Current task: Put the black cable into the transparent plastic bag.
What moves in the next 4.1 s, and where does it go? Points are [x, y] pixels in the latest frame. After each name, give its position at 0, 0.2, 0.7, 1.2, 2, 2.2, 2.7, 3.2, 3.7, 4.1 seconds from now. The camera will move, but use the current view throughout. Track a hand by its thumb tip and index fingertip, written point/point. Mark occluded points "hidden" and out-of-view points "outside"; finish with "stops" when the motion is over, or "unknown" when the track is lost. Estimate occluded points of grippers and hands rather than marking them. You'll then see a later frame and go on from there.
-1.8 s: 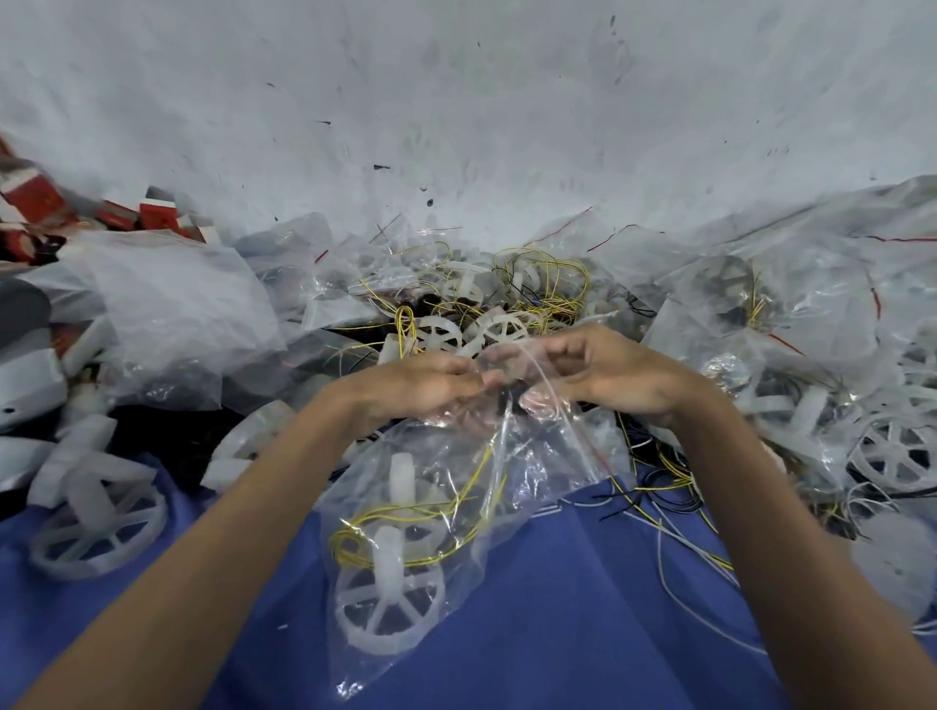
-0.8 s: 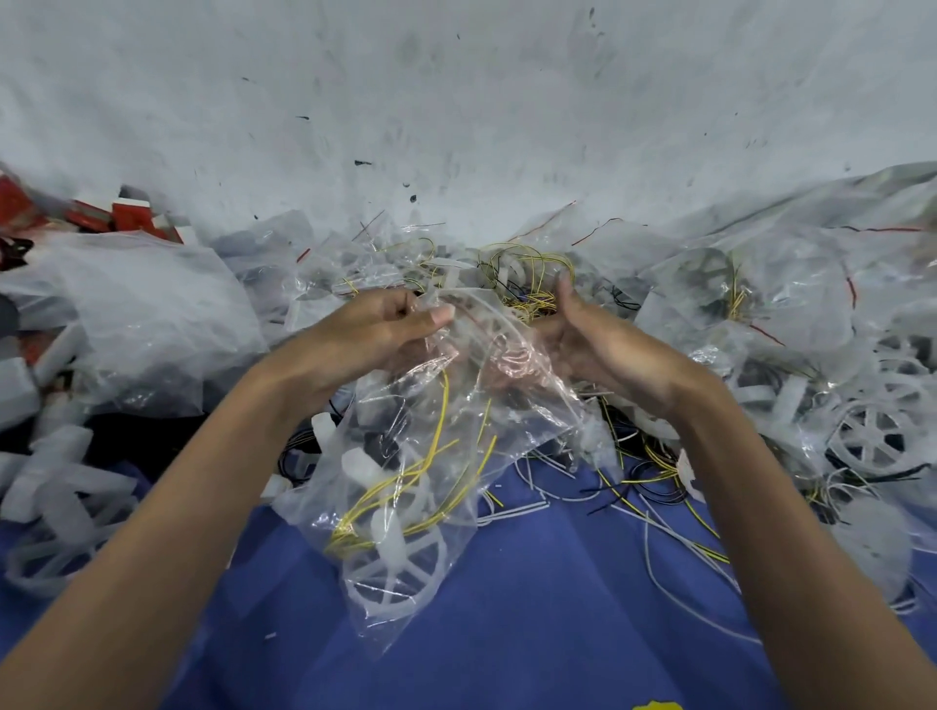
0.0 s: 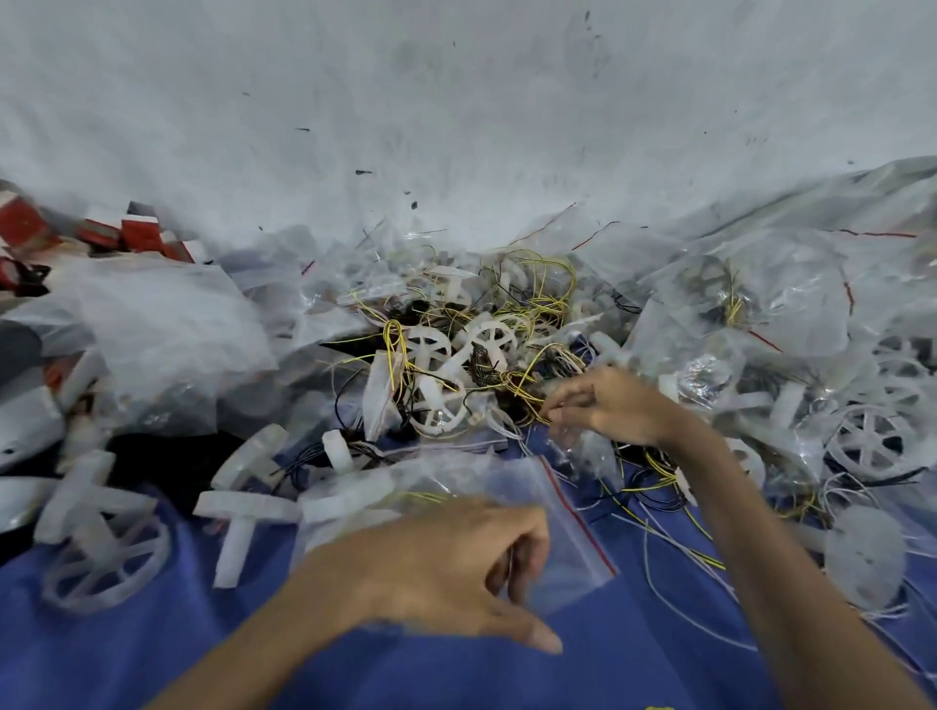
large clear zip bag with red seal, holding wheels and yellow cable: [454, 527] [457, 533] [453, 526] [448, 529] [443, 546] [441, 540] [438, 547] [437, 541] [434, 534] [434, 550]
coiled black cable: hidden hidden hidden hidden hidden hidden [522, 356] [572, 325] [581, 380] [562, 389]
left hand: [567, 631]/[534, 576] [578, 542]/[534, 529] [523, 538]/[484, 531] [522, 532]/[482, 526] [520, 532]/[488, 529] [520, 531]/[487, 528] [520, 532]/[485, 531] [520, 529]/[487, 531] [438, 377]/[447, 397] [504, 509]/[524, 448]
right hand: [549, 417]/[540, 417] [524, 420]/[512, 413] [519, 422]/[496, 403] [528, 429]/[512, 397] [499, 406]/[496, 375] [492, 406]/[492, 376] [502, 360]/[507, 362] [591, 320]/[581, 306] [566, 371]/[559, 391] [569, 382]/[560, 379]

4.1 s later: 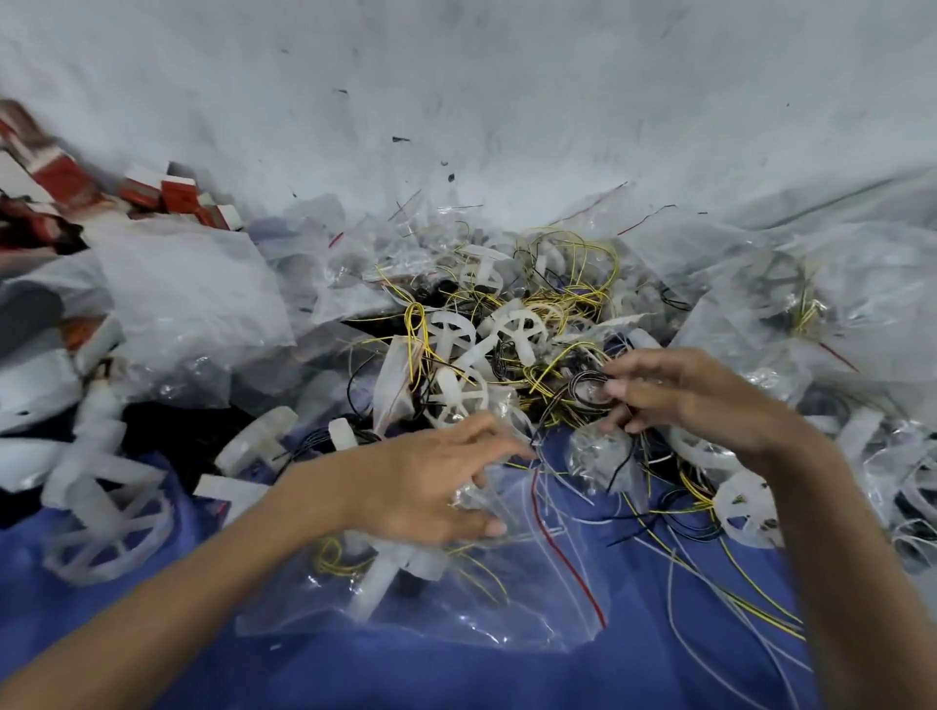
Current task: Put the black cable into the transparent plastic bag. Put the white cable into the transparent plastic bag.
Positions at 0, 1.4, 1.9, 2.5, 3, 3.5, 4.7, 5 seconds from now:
large clear zip bag with red seal, holding wheels and yellow cable: [432, 564] [428, 578] [390, 570] [377, 602] [387, 589] [376, 583] [395, 579] [399, 582]
coiled black cable: [591, 395] [469, 504] [425, 536] [356, 585] [358, 594] [362, 578] [373, 581] [377, 580]
coiled white cable: [526, 437] [526, 437] [526, 437] [526, 437] [526, 437] [542, 425] [612, 398] [617, 372]
small round black part: hidden [413, 597] [319, 552] hidden hidden hidden hidden hidden
left hand: [514, 527]/[543, 458] [564, 478]/[542, 504] [508, 470]/[489, 465] [516, 487]/[500, 507] [512, 563]/[495, 574] [501, 485]/[491, 503] [530, 494]/[522, 495] [538, 494]/[528, 494]
right hand: [601, 388]/[590, 383] [525, 495]/[526, 497] unknown

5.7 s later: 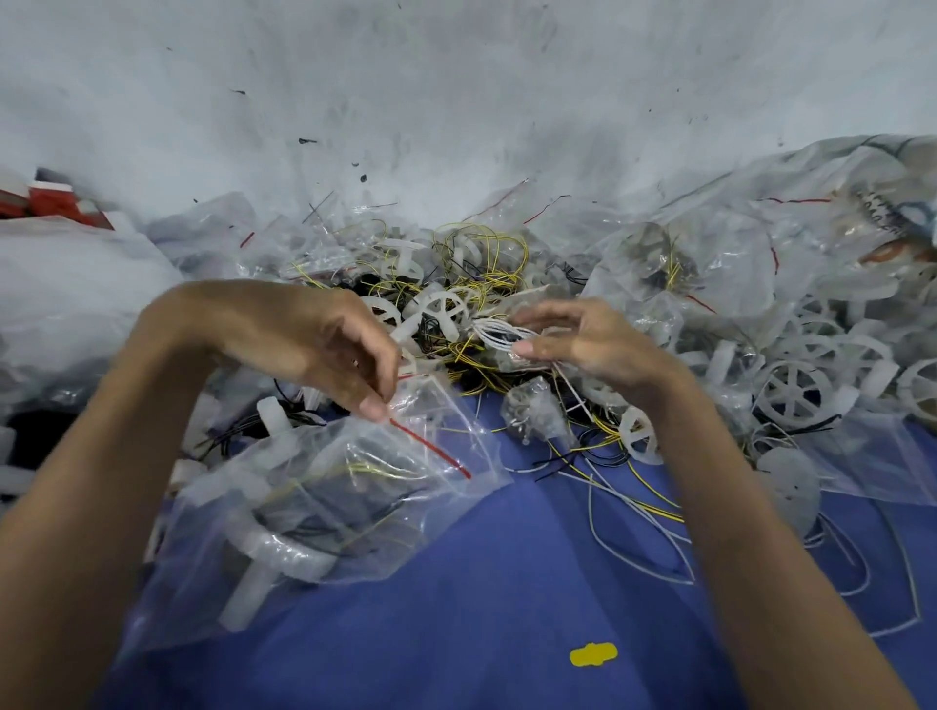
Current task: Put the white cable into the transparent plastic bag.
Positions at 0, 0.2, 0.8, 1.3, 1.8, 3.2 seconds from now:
large clear zip bag with red seal, holding wheels and yellow cable: [322, 505] [321, 507] [364, 488] [354, 483] [392, 424] [345, 500]
coiled black cable: [322, 520] [329, 525] [364, 511] [347, 507] hidden [383, 499]
coiled white cable: [504, 337] [478, 377] [402, 454] [360, 468] [406, 408] hidden
left hand: [393, 427]/[389, 411] [394, 387]/[380, 381] [480, 350]/[478, 357] [468, 327]/[462, 336] [395, 243]/[446, 273] [297, 434]/[308, 433]
right hand: [511, 350]/[507, 322] [481, 388]/[485, 361] [460, 437]/[441, 418] [453, 434]/[430, 396] [392, 282]/[426, 318] [508, 326]/[507, 369]

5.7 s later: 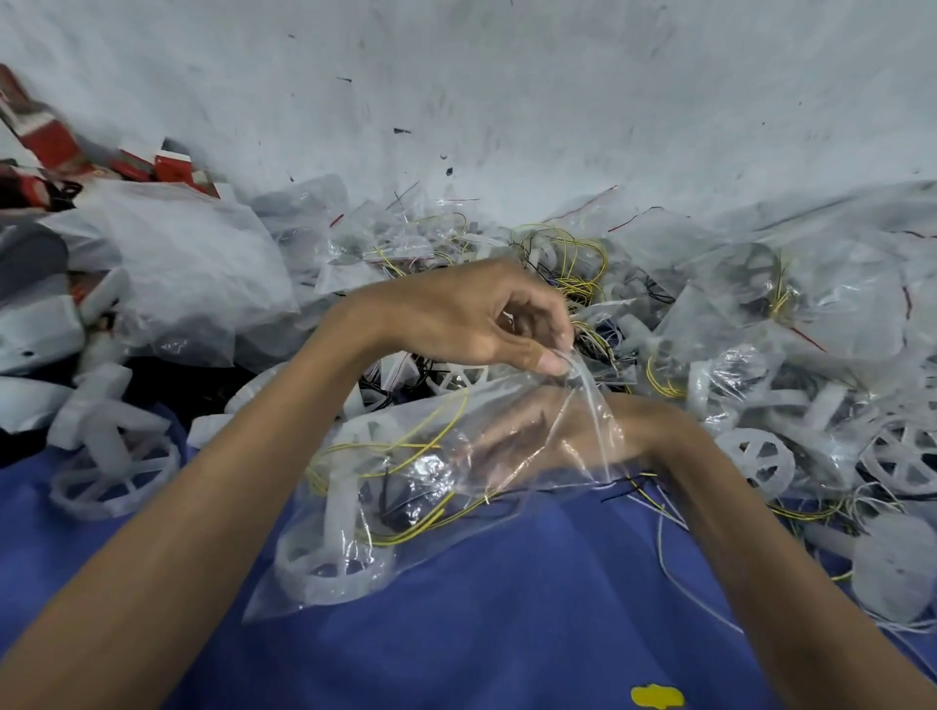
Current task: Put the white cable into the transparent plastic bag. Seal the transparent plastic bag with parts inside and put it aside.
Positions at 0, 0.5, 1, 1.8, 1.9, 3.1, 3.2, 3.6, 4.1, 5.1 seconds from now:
large clear zip bag with red seal, holding wheels and yellow cable: [432, 483] [429, 489] [425, 481] [413, 495] [413, 495] [412, 472] [420, 469] [457, 408] [434, 367] [426, 400]
coiled black cable: hidden hidden hidden [433, 547] [438, 533] [445, 492] [456, 463] [496, 360] [387, 335] [353, 393]
coiled white cable: hidden hidden [410, 474] [413, 488] [427, 476] [426, 475] [433, 462] [460, 415] [422, 381] hidden
small clear bag of metal parts: hidden hidden hidden hidden hidden [633, 377] [626, 367] [620, 361] [622, 375] [564, 379]
small round black part: [398, 505] [380, 504] hidden hidden hidden hidden hidden hidden [476, 494] [455, 530]
left hand: [563, 367]/[569, 360] [570, 384]/[574, 375] [537, 352]/[537, 346] [537, 392]/[539, 388] [524, 400]/[518, 402] [492, 364]/[487, 359] [514, 343]/[500, 336] [541, 243]/[498, 254] [428, 145]/[425, 190] [535, 286]/[503, 258]

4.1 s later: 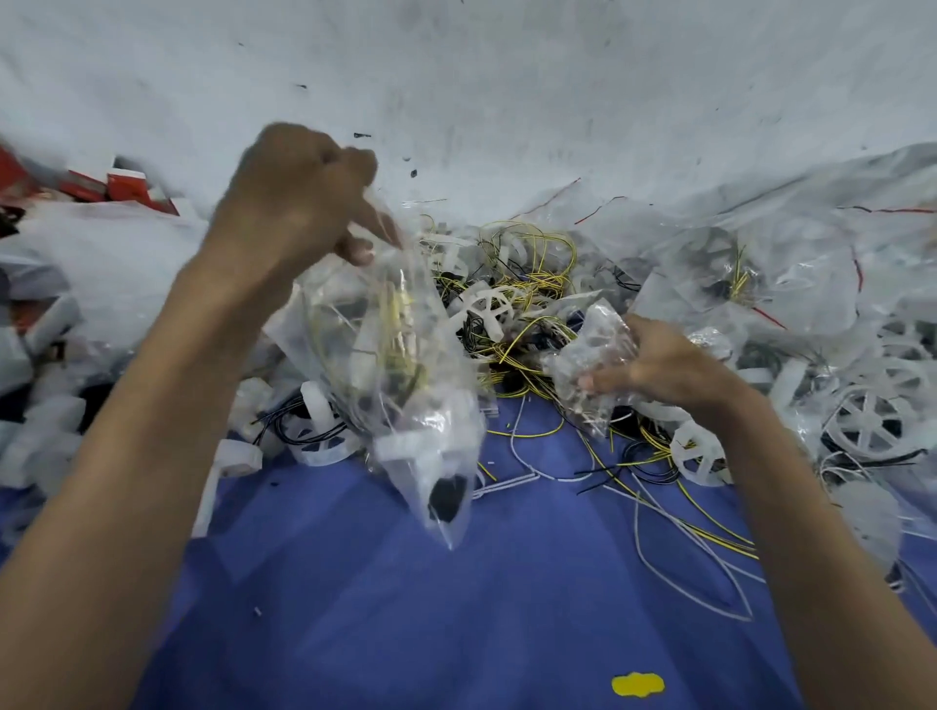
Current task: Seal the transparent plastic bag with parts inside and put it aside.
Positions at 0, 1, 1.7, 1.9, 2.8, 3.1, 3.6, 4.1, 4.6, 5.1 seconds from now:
large clear zip bag with red seal, holding wheels and yellow cable: [395, 373] [384, 408] [384, 428] [410, 424] [438, 428] [450, 444] [450, 447] [445, 445] [455, 429] [461, 406]
coiled black cable: [344, 344] [305, 407] [322, 409] [352, 427] [391, 459] [389, 469] [389, 470] [387, 476] [418, 458] [437, 470]
small clear bag of metal parts: [591, 366] [536, 373] [578, 343] [582, 338] [624, 289] [611, 240] [591, 240] [624, 226] [503, 337] [467, 354]
small round black part: [447, 498] [421, 538] [417, 544] [429, 551] [435, 544] [431, 550] [430, 553] [433, 552] [440, 547] [490, 546]
left hand: [370, 148]/[371, 194] [484, 284]/[454, 258] [451, 317]/[466, 313] [526, 324]/[510, 314] [532, 311]/[500, 323] [557, 240]/[524, 262] [564, 283]/[553, 281] [505, 317]/[492, 316] [538, 260]/[537, 254] [515, 202]/[502, 197]
right hand: [576, 385]/[588, 356] [550, 368]/[553, 357] [542, 356]/[533, 360] [529, 371]/[531, 355] [567, 310]/[562, 314] [537, 263]/[537, 252] [562, 230]/[538, 287] [552, 251]/[546, 238] [488, 362]/[488, 353] [513, 285]/[532, 314]

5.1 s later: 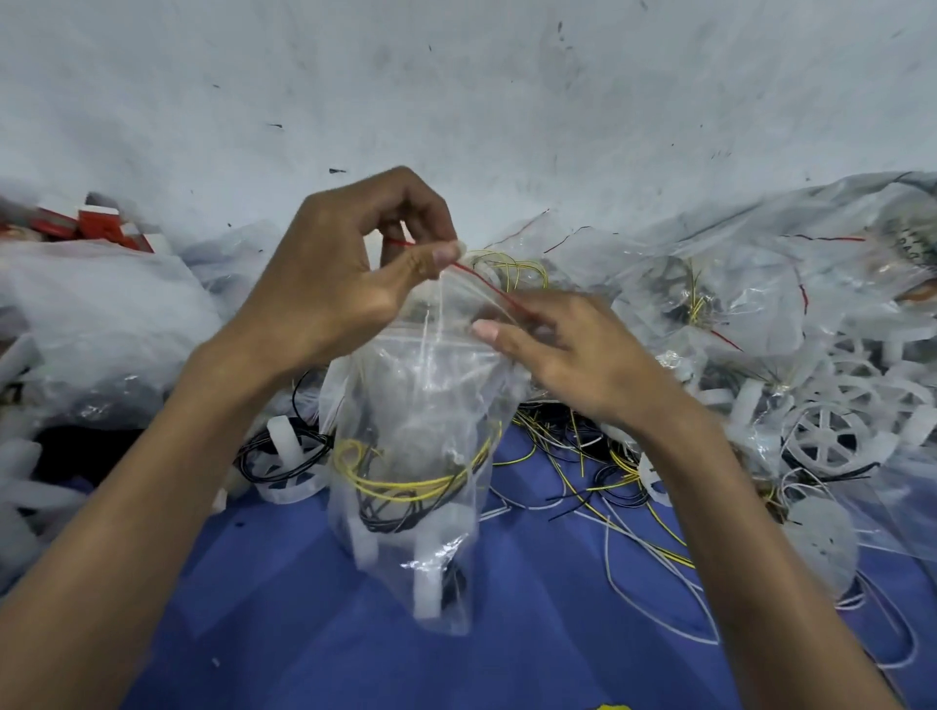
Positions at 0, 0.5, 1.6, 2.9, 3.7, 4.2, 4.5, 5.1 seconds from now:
large clear zip bag with red seal, holding wheels and yellow cable: [422, 439] [441, 452] [483, 396] [499, 394] [494, 435] [487, 450] [477, 452] [487, 439]
coiled black cable: [398, 505] [448, 544] [487, 477] [484, 492] [489, 544] [495, 530] [489, 525] [494, 533]
small clear bag of metal parts: [427, 388] [455, 423] [502, 419] [510, 435] [514, 445] [506, 442] [491, 438] [505, 439]
left hand: [466, 244]/[454, 240] [416, 298]/[396, 327] [421, 282]/[414, 260] [408, 266]/[408, 258] [407, 284]/[402, 275] [573, 310]/[560, 305] [583, 296]/[555, 277] [545, 243]/[519, 234]
right hand: [471, 320]/[492, 347] [517, 321]/[516, 346] [582, 291]/[593, 273] [595, 307]/[624, 320] [592, 278]/[594, 292] [569, 322]/[552, 317] [522, 350]/[526, 348] [546, 320]/[539, 328]

